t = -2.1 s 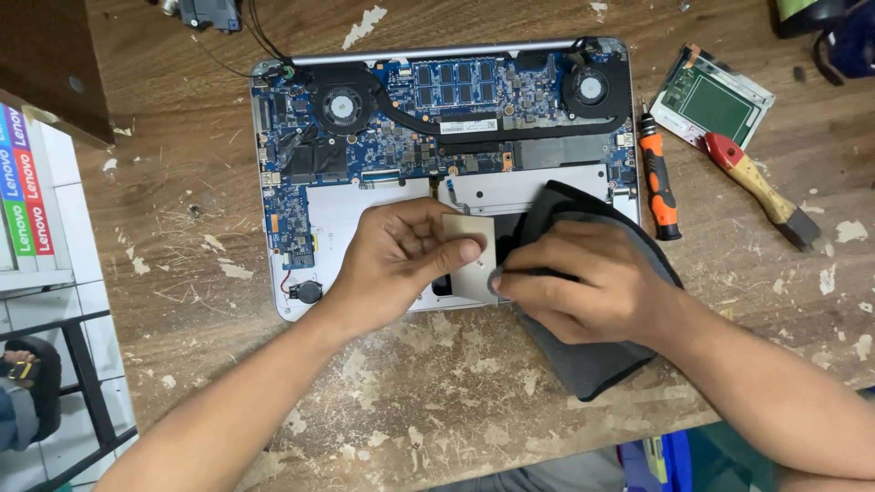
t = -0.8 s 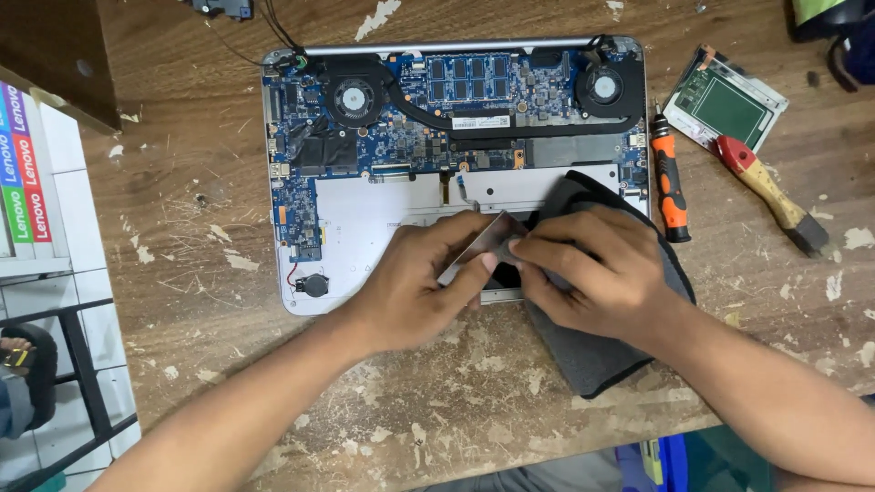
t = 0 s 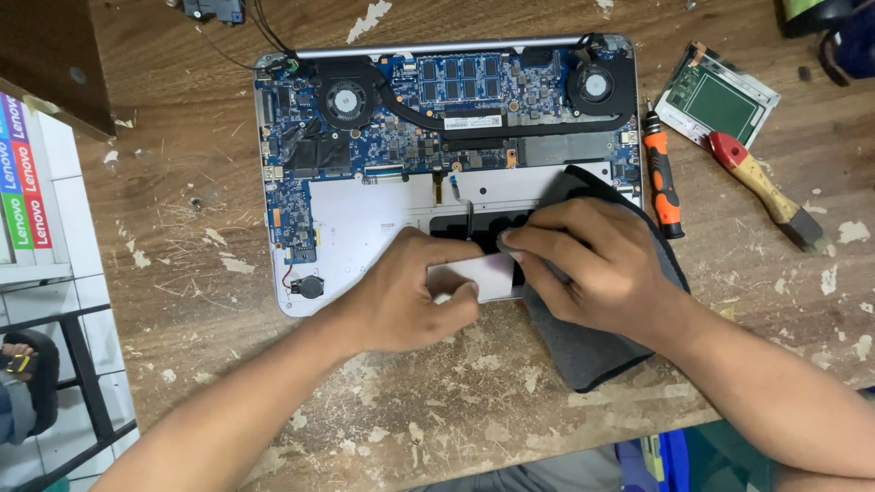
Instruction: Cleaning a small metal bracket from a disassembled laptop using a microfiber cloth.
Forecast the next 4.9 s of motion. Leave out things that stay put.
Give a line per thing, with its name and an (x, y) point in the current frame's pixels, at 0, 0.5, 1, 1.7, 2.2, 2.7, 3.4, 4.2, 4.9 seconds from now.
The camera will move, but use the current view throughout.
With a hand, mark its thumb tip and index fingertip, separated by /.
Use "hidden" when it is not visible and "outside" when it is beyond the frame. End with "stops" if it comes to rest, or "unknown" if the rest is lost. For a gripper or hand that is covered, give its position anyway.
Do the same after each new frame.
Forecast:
small silver metal plate: (472, 279) (462, 259) (473, 267) (498, 277) (493, 272) (496, 272) (489, 249) (487, 250) (502, 274)
dark gray microfiber cloth: (599, 279) (594, 283) (596, 280) (597, 280) (589, 309) (580, 299) (591, 316) (588, 302) (589, 305)
left hand: (472, 285)/(489, 305) (462, 268)/(484, 287) (473, 288)/(499, 287) (511, 349)/(475, 265) (510, 343)/(504, 219) (498, 358)/(511, 214) (503, 325)/(487, 186) (501, 328)/(480, 180) (507, 355)/(504, 195)
right hand: (518, 241)/(505, 241) (506, 261)/(494, 263) (517, 246)/(502, 246) (515, 251)/(517, 234) (506, 333)/(481, 328) (536, 237)/(532, 229) (530, 279)/(519, 270) (505, 306)/(494, 295) (521, 235)/(524, 224)

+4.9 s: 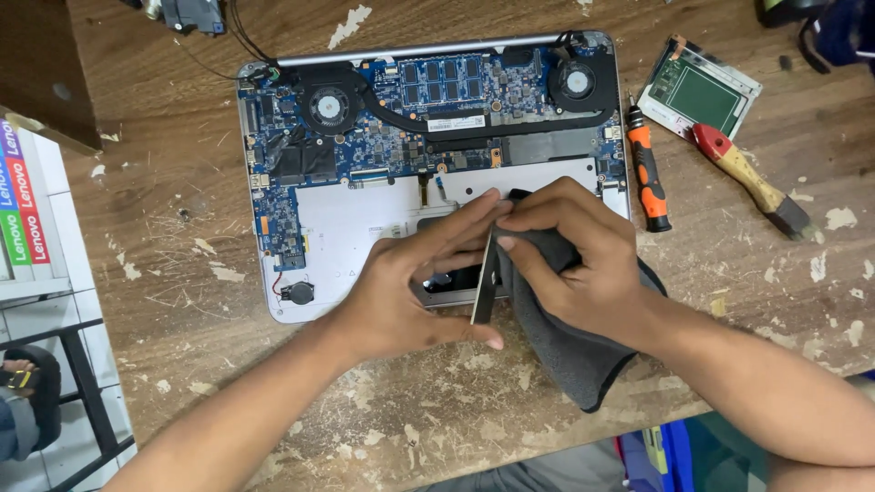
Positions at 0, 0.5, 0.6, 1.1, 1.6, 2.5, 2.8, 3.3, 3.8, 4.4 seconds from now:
small silver metal plate: (487, 273) (465, 242) (467, 246) (487, 284) (476, 254) (482, 269) (474, 257) (484, 272) (462, 239) (480, 266)
left hand: (495, 354)/(486, 195) (485, 312)/(458, 173) (485, 318)/(468, 182) (496, 355)/(493, 207) (491, 328)/(476, 184) (494, 340)/(491, 207) (484, 335)/(474, 187) (496, 344)/(494, 207) (483, 312)/(453, 171) (502, 329)/(488, 206)
right hand: (505, 234)/(508, 223) (486, 296)/(482, 284) (489, 304)/(485, 294) (500, 244)/(500, 236) (490, 288)/(484, 273) (486, 280)/(492, 265) (488, 265)/(490, 249) (492, 267)/(497, 252) (485, 284)/(487, 269) (495, 307)/(503, 297)

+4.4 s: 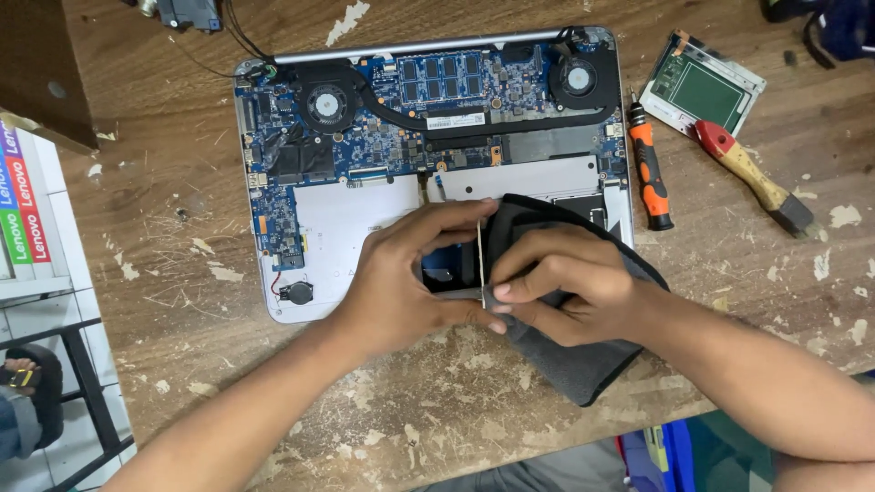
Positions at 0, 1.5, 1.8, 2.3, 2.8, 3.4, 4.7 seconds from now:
small silver metal plate: (481, 265) (481, 270) (472, 250) (449, 237) (418, 240) (425, 237) (421, 211)
dark gray microfiber cloth: (574, 297) (573, 298) (572, 296) (570, 294) (567, 295) (569, 294) (558, 267)
left hand: (503, 328)/(489, 204) (488, 347)/(491, 202) (484, 325)/(469, 187) (457, 288)/(455, 184) (385, 216)/(460, 189) (458, 242)/(466, 191) (446, 212)/(438, 180)
right hand: (496, 307)/(504, 297) (508, 234)/(506, 231) (497, 246)/(492, 241) (487, 262)/(481, 250) (481, 270)/(479, 247) (483, 273)/(480, 251) (498, 181)/(499, 162)

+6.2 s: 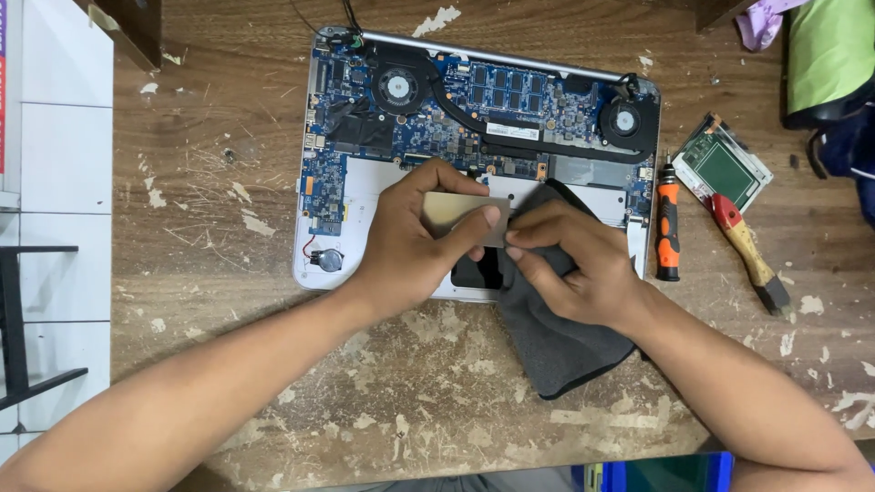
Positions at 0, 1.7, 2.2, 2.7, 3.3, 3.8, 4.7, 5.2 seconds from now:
small silver metal plate: (465, 220) (472, 216) (473, 210) (458, 202) (490, 208) (499, 220) (489, 213) (495, 218)
dark gray microfiber cloth: (561, 294) (626, 278) (626, 278) (626, 278) (593, 303) (587, 315) (583, 293) (593, 295)
left hand: (490, 213)/(487, 194) (495, 228)/(469, 191) (502, 219)/(479, 182) (485, 216)/(458, 179) (505, 214)/(490, 188) (524, 228)/(511, 201) (519, 218)/(480, 176) (530, 230)/(492, 174)

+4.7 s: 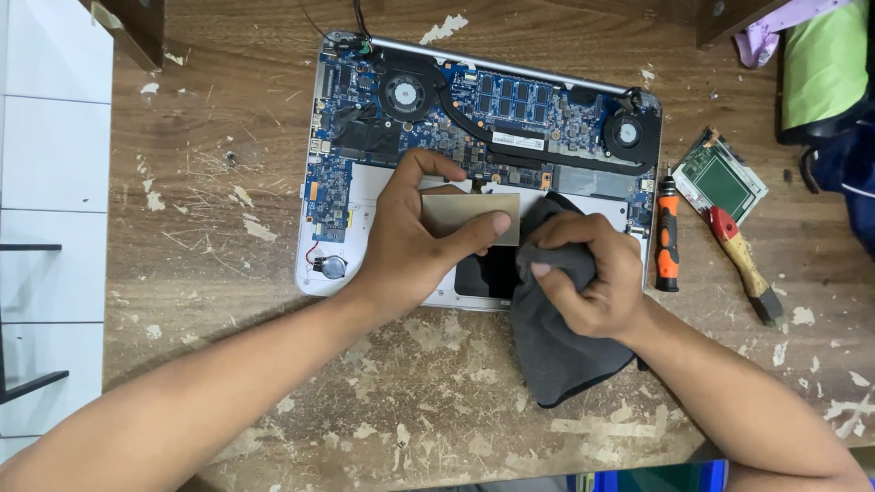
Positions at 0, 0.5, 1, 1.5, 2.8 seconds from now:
small silver metal plate: (470, 219) (477, 225) (492, 209) (507, 232) (493, 206)
left hand: (502, 225)/(462, 180) (512, 238)/(474, 178) (504, 223)/(504, 198) (517, 251)/(530, 219) (513, 219)/(508, 210)
right hand: (541, 262)/(543, 244) (559, 230)/(565, 225) (541, 243)/(539, 235) stops

